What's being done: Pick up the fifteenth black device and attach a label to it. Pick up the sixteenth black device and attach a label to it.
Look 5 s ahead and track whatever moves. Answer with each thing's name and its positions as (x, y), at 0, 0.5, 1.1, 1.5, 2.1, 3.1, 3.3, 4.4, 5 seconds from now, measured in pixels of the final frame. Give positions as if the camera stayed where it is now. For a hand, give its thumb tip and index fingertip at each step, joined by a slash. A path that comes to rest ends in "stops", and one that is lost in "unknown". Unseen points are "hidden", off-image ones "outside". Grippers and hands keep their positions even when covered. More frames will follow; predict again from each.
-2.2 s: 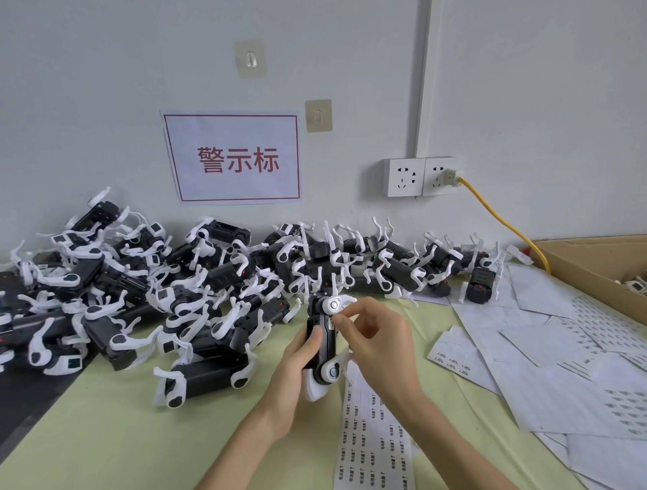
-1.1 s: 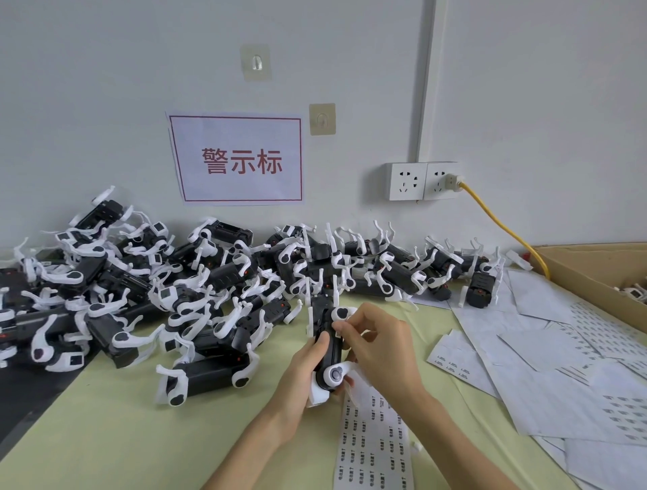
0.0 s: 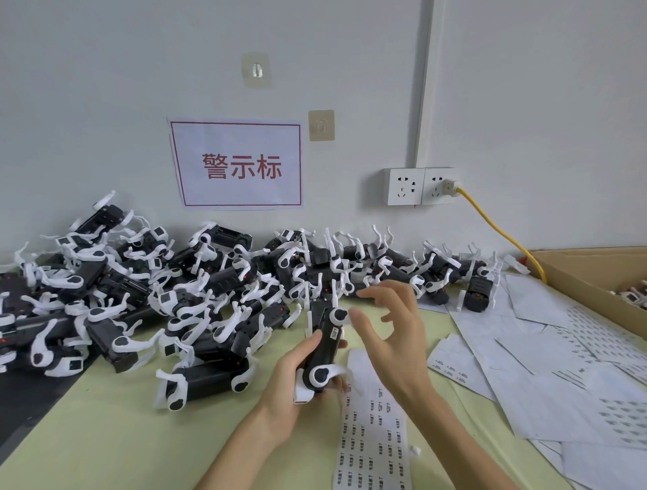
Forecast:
black device with white legs: (322, 347) (334, 330) (360, 328) (643, 253) hidden hidden hidden hidden hidden
black device with white legs: (318, 307) (318, 307) (318, 307) (318, 307) (320, 322) (321, 296) (312, 307) (325, 329) (321, 321)
small white label: (334, 333) (348, 322) hidden hidden hidden hidden hidden hidden hidden
left hand: (328, 332)/(350, 346) (289, 312)/(327, 325) (318, 329)/(308, 314) (318, 339)/(316, 323) (320, 354)/(311, 324) (295, 319)/(320, 316) (302, 318)/(322, 324) (308, 320)/(342, 322) (314, 321)/(337, 314)
right hand: (356, 307)/(354, 300) (351, 306)/(349, 301) (377, 319)/(369, 327) (560, 301)/(532, 287) (329, 348)/(329, 325) (342, 335)/(325, 332) (341, 349)/(315, 347) (331, 340)/(323, 307) (322, 344)/(319, 300)

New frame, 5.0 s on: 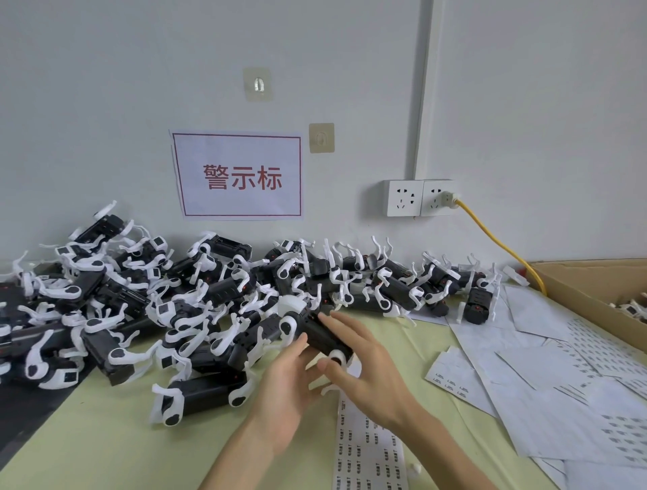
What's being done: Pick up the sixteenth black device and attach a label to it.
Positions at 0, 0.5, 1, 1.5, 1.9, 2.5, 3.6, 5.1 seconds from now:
black device with white legs: (319, 335) (371, 322) (376, 323) (377, 324) stops
white label sheet: (370, 437) (368, 441) (352, 441) (328, 384) (311, 373) (310, 362) (309, 352) (309, 374)
left hand: (313, 334)/(336, 328) (361, 409)/(347, 371) (372, 437)/(354, 377) (333, 368)/(327, 354) (313, 350)/(313, 345) (320, 358)/(322, 346) (326, 354)/(327, 349) (318, 349)/(326, 355)
right hand: (320, 358)/(318, 314) (372, 337)/(384, 311) (380, 340)/(390, 311) (395, 314)/(394, 303) (340, 357)/(323, 348) (335, 355)/(329, 329) (329, 353)/(331, 350) (331, 356)/(329, 357)

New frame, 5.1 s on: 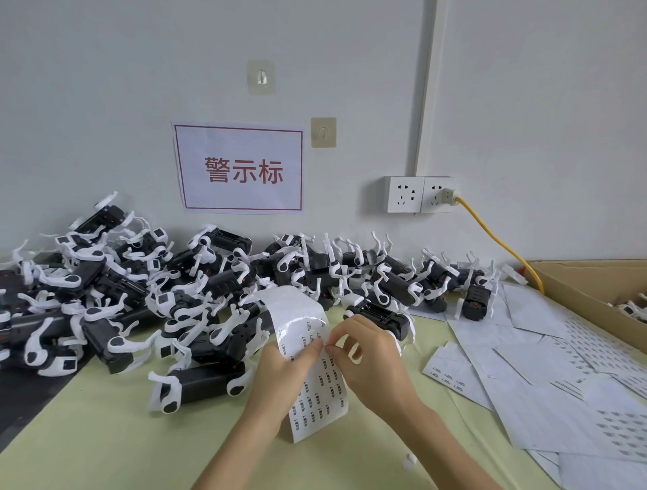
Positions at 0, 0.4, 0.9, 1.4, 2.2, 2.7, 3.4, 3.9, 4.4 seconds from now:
black device with white legs: (379, 317) (379, 317) (379, 317) (379, 317) (379, 317) (375, 316) (354, 322) (323, 344) (317, 347)
white label sheet: (307, 364) (308, 374) (336, 413) (332, 416) (332, 416) (332, 415) (332, 425) stops
small white label: hidden (328, 343) (335, 324) (328, 340) (326, 337) hidden hidden hidden (327, 335)
left hand: (317, 340)/(324, 345) (315, 338)/(317, 339) (343, 371)/(321, 330) (325, 341)/(329, 341) (310, 342)/(330, 334) (326, 373)/(338, 364) (325, 345)/(295, 291) (329, 333)/(332, 343) (321, 345)/(325, 337)
right hand: (329, 347)/(327, 347) (335, 346)/(331, 345) (350, 331)/(343, 306) (332, 343)/(327, 322) (332, 336)/(333, 342) (368, 340)/(397, 296) (346, 335)/(371, 274) (365, 305)/(368, 291) (331, 335)/(329, 343)

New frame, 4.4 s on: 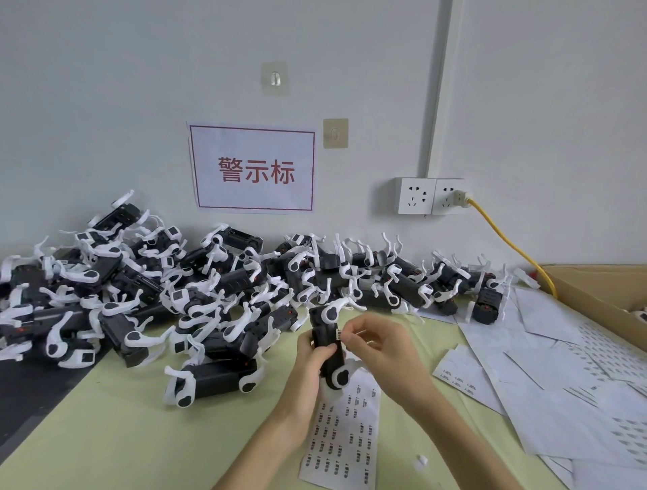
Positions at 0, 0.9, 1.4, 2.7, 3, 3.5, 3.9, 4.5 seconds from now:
black device with white legs: (329, 346) (336, 345) (335, 345) (334, 348) (335, 349) (325, 354) (326, 350) (335, 361)
left hand: (333, 344)/(336, 337) (348, 349)/(345, 334) (350, 353)/(344, 334) (344, 358)/(352, 345) (346, 350)/(355, 339) (326, 330)/(342, 347) (328, 333)/(342, 347) (338, 336)/(355, 358)
right hand: (342, 334)/(341, 342) (348, 331)/(347, 340) (347, 333)/(346, 342) (346, 334)/(351, 342) (345, 330)/(348, 340) (361, 322)/(363, 340) (374, 316)/(373, 332) (390, 305)/(374, 307)

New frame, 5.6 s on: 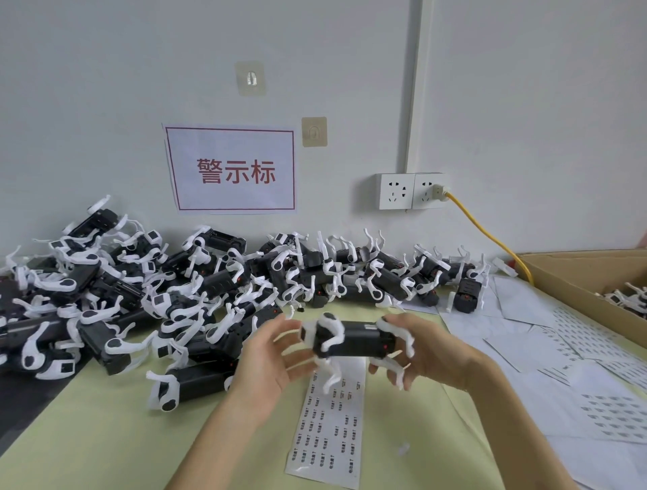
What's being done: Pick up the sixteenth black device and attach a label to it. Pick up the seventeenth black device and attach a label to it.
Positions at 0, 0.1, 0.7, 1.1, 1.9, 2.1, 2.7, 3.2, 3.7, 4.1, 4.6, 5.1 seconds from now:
black device with white legs: (356, 339) (387, 317) hidden hidden hidden hidden hidden hidden hidden hidden hidden hidden
black device with white legs: (212, 349) (212, 349) (212, 349) (213, 346) (338, 290) (321, 302) (290, 317) (310, 321) (336, 338) (328, 332) (296, 318) (294, 314)
left hand: (291, 318)/(309, 329) (274, 316)/(293, 325) (313, 348)/(321, 355) unknown
right hand: (381, 317)/(363, 342) (410, 297)/(386, 316) (382, 292)/(369, 292) (207, 360)/(216, 309) (357, 300)/(360, 308) (341, 306)/(329, 319) (313, 322)/(315, 314) (315, 322)/(315, 305) (327, 311)/(335, 324) (333, 318)/(331, 321) (315, 325)/(310, 310) (296, 344)/(309, 304)

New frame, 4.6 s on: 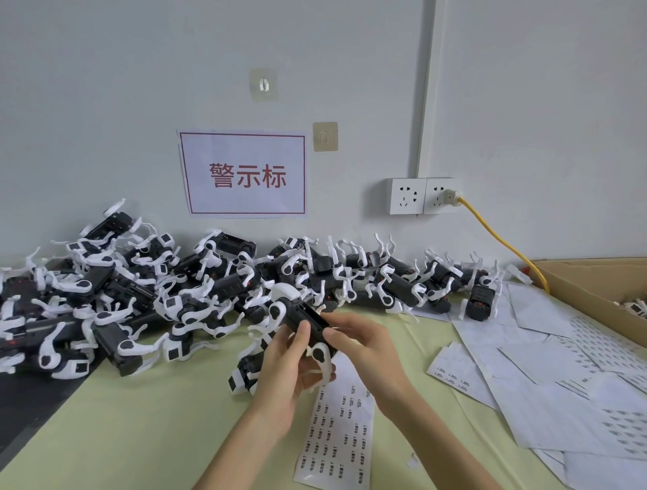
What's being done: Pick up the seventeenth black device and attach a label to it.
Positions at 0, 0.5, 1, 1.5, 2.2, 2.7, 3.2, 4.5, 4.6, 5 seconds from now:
black device with white legs: (306, 324) (305, 320) (365, 292) (334, 358) (287, 338) (308, 353) (323, 370) (313, 357) (314, 360) (326, 365)
white label sheet: (338, 423) (338, 423) (338, 423) (338, 423) (346, 418) (344, 378) (359, 380) (344, 388) (344, 391) (350, 402)
small white label: hidden hidden hidden hidden hidden hidden hidden (345, 338) (347, 338) (365, 317)
left hand: (310, 323)/(320, 322) (300, 314)/(319, 318) (286, 326)/(299, 325) (346, 362)/(351, 356) (308, 328)/(318, 335) (335, 354)/(339, 352) (347, 369)/(361, 348) (336, 354)/(346, 335) (337, 358)/(347, 338) (352, 360)/(355, 345)
right hand: (326, 332)/(320, 316) (306, 350)/(320, 309) (397, 282)/(373, 300) (359, 298)/(345, 313) (357, 365)/(359, 338) (380, 312)/(381, 304) (378, 308)/(376, 302) (349, 337)/(348, 351) (354, 334)/(349, 349) (369, 319)/(358, 309)

